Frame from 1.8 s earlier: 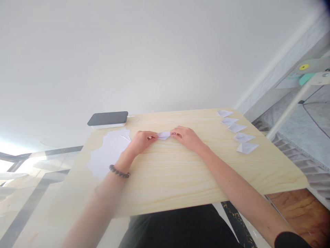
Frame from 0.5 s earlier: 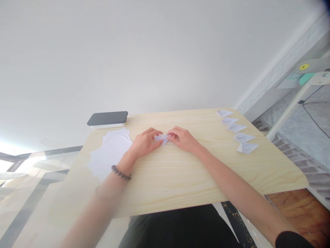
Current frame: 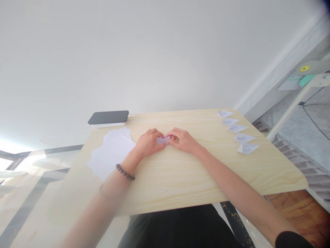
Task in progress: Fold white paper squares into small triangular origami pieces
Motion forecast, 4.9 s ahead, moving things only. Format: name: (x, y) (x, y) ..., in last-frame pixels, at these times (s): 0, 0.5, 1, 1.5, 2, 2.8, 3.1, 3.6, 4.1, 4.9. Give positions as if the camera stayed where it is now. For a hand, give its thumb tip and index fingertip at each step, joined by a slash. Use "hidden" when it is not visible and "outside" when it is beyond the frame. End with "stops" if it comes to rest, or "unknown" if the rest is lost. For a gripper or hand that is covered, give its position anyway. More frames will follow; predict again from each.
left hand: (165, 144)/(165, 139) (161, 143)/(158, 134) (158, 139)/(159, 139) (159, 138)/(163, 138) (159, 138)/(161, 138) (161, 140)/(162, 135) (165, 143)/(165, 138) (165, 142)/(164, 140) (162, 139)/(163, 140) (164, 141)/(164, 139)

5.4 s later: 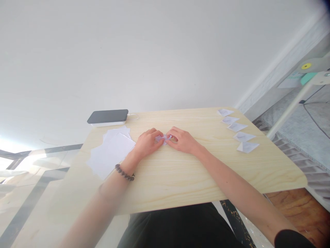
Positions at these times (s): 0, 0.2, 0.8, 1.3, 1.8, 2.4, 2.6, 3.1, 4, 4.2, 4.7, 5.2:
small white origami boat: (164, 138) (164, 138) (164, 137) (164, 137) (169, 130) (202, 113) (206, 113) stops
white paper sheet: (110, 152) (110, 152) (110, 152) (110, 152) (110, 152) (110, 152) (110, 152) (110, 152) (110, 152) (113, 153) (121, 158) (152, 129)
left hand: (164, 139)/(164, 138) (164, 142)/(164, 136) (157, 137)/(157, 137) (157, 135)/(157, 136) (162, 139)/(161, 130) unknown
right hand: (169, 141)/(168, 139) (169, 141)/(168, 136) (172, 135)/(171, 137) (172, 134)/(171, 136) (177, 127)/(176, 128) (212, 111)/(211, 111) (216, 111)/(216, 110) (213, 110)/(213, 108) (170, 130)/(167, 129) (170, 131)/(167, 129) (170, 131)/(167, 129) (174, 124)/(169, 132)

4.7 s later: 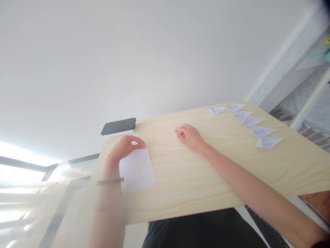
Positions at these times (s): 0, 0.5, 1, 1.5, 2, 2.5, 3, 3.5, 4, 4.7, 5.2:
white paper sheet: (135, 167) (161, 135) (172, 131) (178, 141) (173, 135) (172, 137) (173, 142) stops
left hand: (145, 146)/(144, 148) (144, 129)/(145, 131) (155, 133)/(154, 139) (167, 136)/(167, 138) (166, 135)/(165, 132) (165, 135)/(168, 132) (159, 129)/(166, 134) (165, 135)/(167, 135) (168, 137)/(167, 135) stops
right hand: (180, 134)/(176, 132) (182, 126)/(178, 134) (181, 131)/(183, 134) (183, 129)/(181, 125) (179, 134)/(177, 135) (181, 133)/(176, 131) (184, 135)/(175, 134) (179, 134)/(177, 134) stops

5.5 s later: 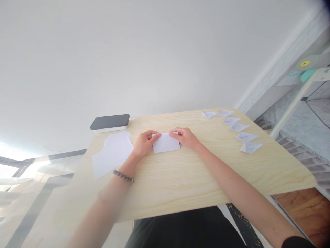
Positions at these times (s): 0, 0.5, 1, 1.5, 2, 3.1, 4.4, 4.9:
white paper sheet: (166, 143) (166, 143) (167, 143) (166, 145) (166, 147) (165, 145) (180, 139) (170, 146)
right hand: (171, 134)/(169, 137) (171, 134)/(169, 137) (171, 135)/(169, 137) (171, 137)/(169, 138) (169, 137)/(167, 139) (178, 134)/(177, 138) (182, 130)/(182, 134) (171, 137)/(171, 140)

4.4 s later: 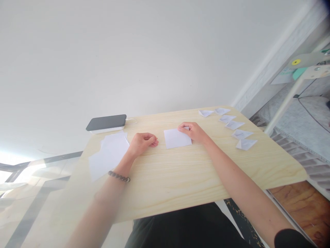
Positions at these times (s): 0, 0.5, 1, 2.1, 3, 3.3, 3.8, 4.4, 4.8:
white paper sheet: (177, 138) (167, 146) (171, 144) (163, 146) (163, 142) (165, 142) (163, 143) stops
left hand: (157, 138)/(158, 141) (160, 138)/(160, 141) (157, 135)/(160, 139) (159, 137)/(159, 141) (156, 137)/(156, 134) (161, 142)/(161, 137) (157, 140)/(160, 135) (157, 140)/(162, 134) (158, 140)/(163, 135)
right hand: (179, 129)/(179, 133) (168, 136)/(168, 139) (173, 135)/(173, 138) (170, 136)/(170, 140) (169, 137)/(170, 135) (171, 134)/(169, 133) (172, 139)/(164, 137) (171, 142)/(165, 140) (172, 142)/(165, 141)

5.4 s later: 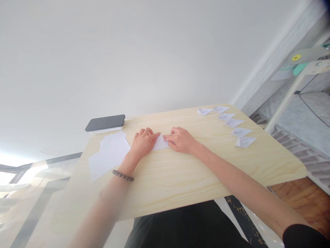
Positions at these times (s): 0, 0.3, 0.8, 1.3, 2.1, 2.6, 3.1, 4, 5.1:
white paper sheet: (160, 143) (159, 146) (160, 148) (162, 149) (163, 150) (166, 153) (163, 153) (167, 157) (163, 148)
left hand: (157, 139)/(160, 134) (158, 138)/(158, 136) (159, 138)/(159, 139) (162, 139)/(163, 142) (162, 139)/(163, 143) (161, 144)/(162, 150) (159, 142)/(157, 150) (166, 146)/(164, 153) (158, 140)/(161, 139)
right hand: (169, 142)/(164, 140) (170, 143)/(163, 141) (166, 140)/(165, 141) (166, 140)/(166, 143) (168, 142)/(171, 146) (170, 145)/(172, 148) (173, 144)/(176, 148) (170, 145)/(172, 150) (173, 138)/(174, 142)

